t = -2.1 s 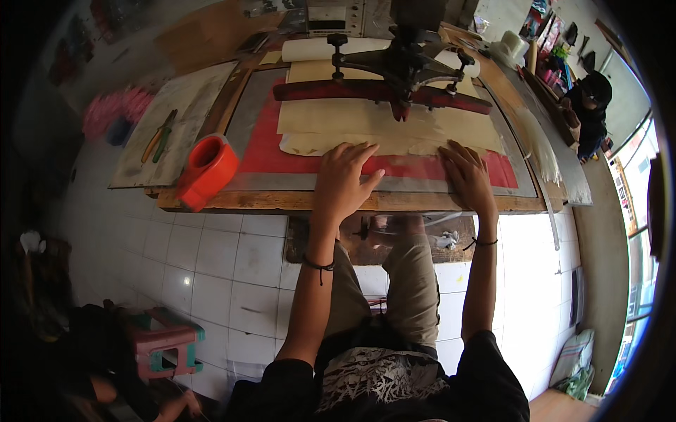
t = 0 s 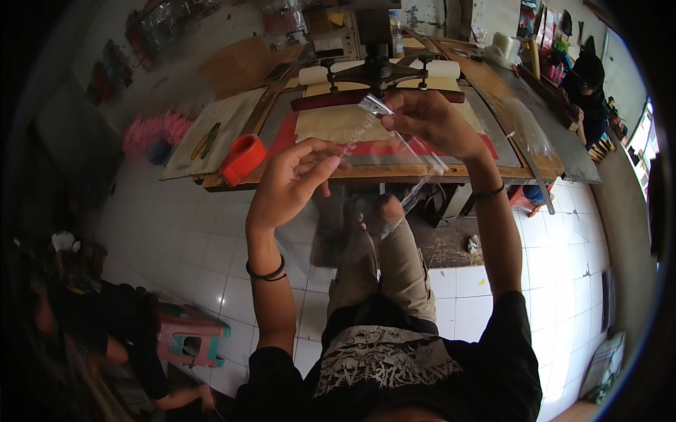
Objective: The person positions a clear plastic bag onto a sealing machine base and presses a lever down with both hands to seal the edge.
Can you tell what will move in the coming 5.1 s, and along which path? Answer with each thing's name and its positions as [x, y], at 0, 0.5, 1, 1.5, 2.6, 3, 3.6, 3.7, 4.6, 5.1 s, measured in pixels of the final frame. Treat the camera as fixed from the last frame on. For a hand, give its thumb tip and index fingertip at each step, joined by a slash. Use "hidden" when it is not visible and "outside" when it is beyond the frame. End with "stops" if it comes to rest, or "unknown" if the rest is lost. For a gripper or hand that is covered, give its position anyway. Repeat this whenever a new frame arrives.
clear plastic bag: [370, 185] [385, 135] [369, 129] [375, 140] [366, 146] [370, 143] [361, 144] [362, 144] [366, 140] [383, 134]
left hand: [335, 157]/[342, 155] [360, 103]/[370, 102] [337, 105]/[338, 101] [370, 114]/[367, 119] [375, 114]/[362, 127] [376, 112]/[364, 126] [372, 107]/[361, 121] [372, 106]/[361, 120] [374, 105]/[363, 116] [373, 119]/[366, 120]
right hand: [383, 124]/[377, 117] [382, 98]/[381, 99] [405, 114]/[405, 118] [395, 117]/[393, 125] [386, 131]/[381, 132] [389, 123]/[384, 124] [390, 143]/[382, 141] [390, 142]/[383, 142] [392, 129]/[388, 133] [399, 113]/[396, 118]

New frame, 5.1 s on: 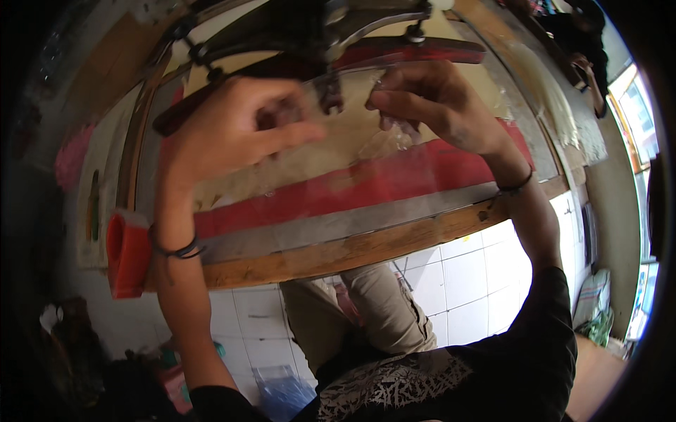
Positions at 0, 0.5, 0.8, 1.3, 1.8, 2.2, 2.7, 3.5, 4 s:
clear plastic bag: [343, 164] [375, 165] [385, 195] [378, 182] [390, 177] [388, 183] [370, 199] [341, 196] [352, 187]
left hand: [313, 131]/[297, 129] [309, 127]/[306, 121] [344, 137]/[334, 137] [353, 134]/[345, 136] [345, 170]/[339, 170] [339, 117]/[338, 124] [320, 200]/[301, 212] [291, 152]/[278, 175] [293, 139]/[277, 164]
right hand: [376, 107]/[365, 112] [389, 105]/[388, 105] [392, 114]/[397, 118] [383, 127]/[390, 127] [386, 101]/[392, 104] [381, 114]/[390, 118] [400, 130]/[400, 127] [391, 127]/[391, 127] [391, 112]/[388, 110]

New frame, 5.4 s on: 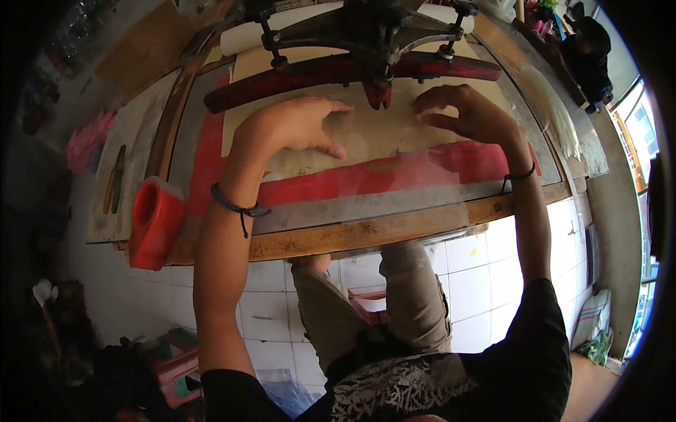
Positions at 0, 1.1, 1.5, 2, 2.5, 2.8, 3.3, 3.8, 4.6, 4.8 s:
clear plastic bag: [399, 174] [414, 180] [407, 177] [408, 179] [409, 172] [405, 180] [406, 178] [408, 180] [402, 175] [403, 177]
left hand: [342, 160]/[345, 108] [359, 140]/[342, 111] [362, 153]/[344, 120] [357, 143]/[343, 114] [363, 145]/[345, 119] [369, 144]/[348, 116] [366, 148]/[345, 121] stops
right hand: [427, 121]/[418, 112] [440, 143]/[427, 105] [445, 162]/[440, 129] [435, 152]/[434, 118] [438, 141]/[434, 124] [445, 138]/[440, 119] stops

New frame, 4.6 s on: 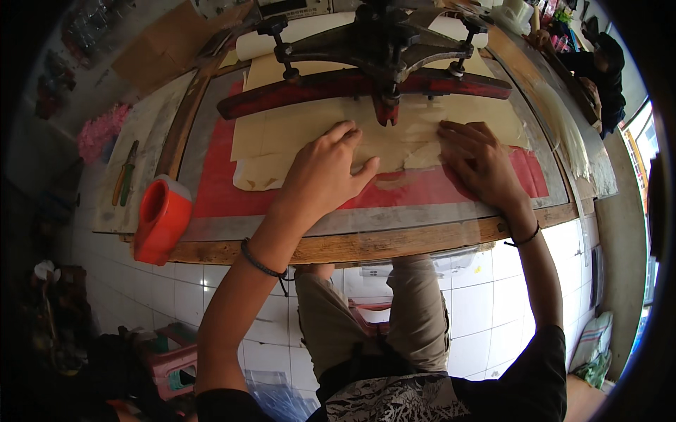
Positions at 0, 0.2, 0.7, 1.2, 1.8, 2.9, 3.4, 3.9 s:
clear plastic bag: [407, 190] [408, 192] [403, 195] [405, 197] [409, 216] stops
left hand: [373, 161]/[354, 134] [373, 161]/[355, 133] [365, 162]/[360, 137] [363, 171]/[356, 144] [366, 201]/[357, 164] [365, 201]/[355, 166] unknown
right hand: [448, 156]/[443, 133] [449, 157]/[445, 134] [442, 170]/[444, 139] [444, 173]/[445, 146] [458, 187]/[456, 170] [458, 187]/[456, 169] unknown

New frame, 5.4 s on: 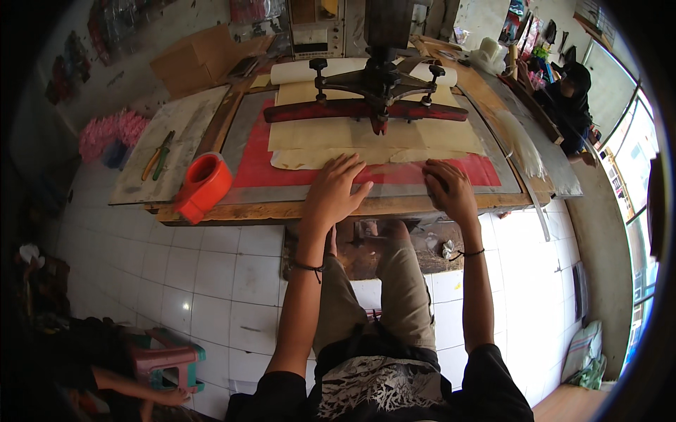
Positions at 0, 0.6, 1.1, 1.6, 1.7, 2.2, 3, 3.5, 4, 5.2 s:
clear plastic bag: [396, 198] [395, 200] [389, 200] [389, 187] stops
left hand: [369, 184]/[361, 161] [155, 397]/[278, 418] [372, 194]/[368, 184] [364, 174]/[350, 149] [366, 169]/[354, 145] [358, 159]/[354, 141] [359, 156]/[353, 137] [357, 148]/[352, 130] [354, 143]/[351, 127] [359, 148]/[353, 139]
right hand: [430, 178]/[430, 169] [430, 178]/[430, 170] [424, 174]/[423, 165] [421, 169]/[422, 155] [422, 160]/[424, 146] [415, 157]/[416, 143] [417, 154]/[418, 147] [418, 151]/[418, 144] [419, 147]/[418, 141] [423, 151]/[422, 146]

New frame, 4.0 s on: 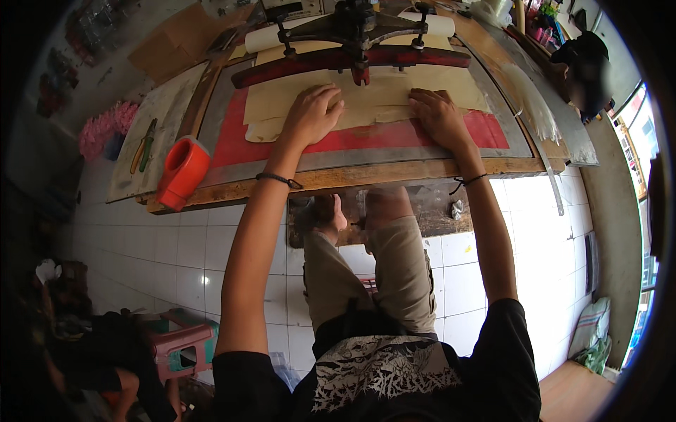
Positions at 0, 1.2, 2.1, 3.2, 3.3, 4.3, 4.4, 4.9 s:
clear plastic bag: [378, 142] [382, 144] [380, 142] [376, 152] [379, 151] [376, 152] stops
left hand: [340, 102]/[335, 85] [345, 108]/[338, 98] [343, 110]/[336, 100] [341, 141]/[331, 115] [344, 142]/[333, 114] [338, 144]/[329, 116] [336, 144]/[327, 116] [332, 149]/[324, 121]
right hand: [414, 103]/[412, 95] [419, 106]/[418, 101] [417, 107]/[416, 102] [416, 133]/[416, 120] [417, 132]/[418, 119] [415, 135]/[416, 119] [413, 135]/[415, 120] [413, 138]/[413, 124]

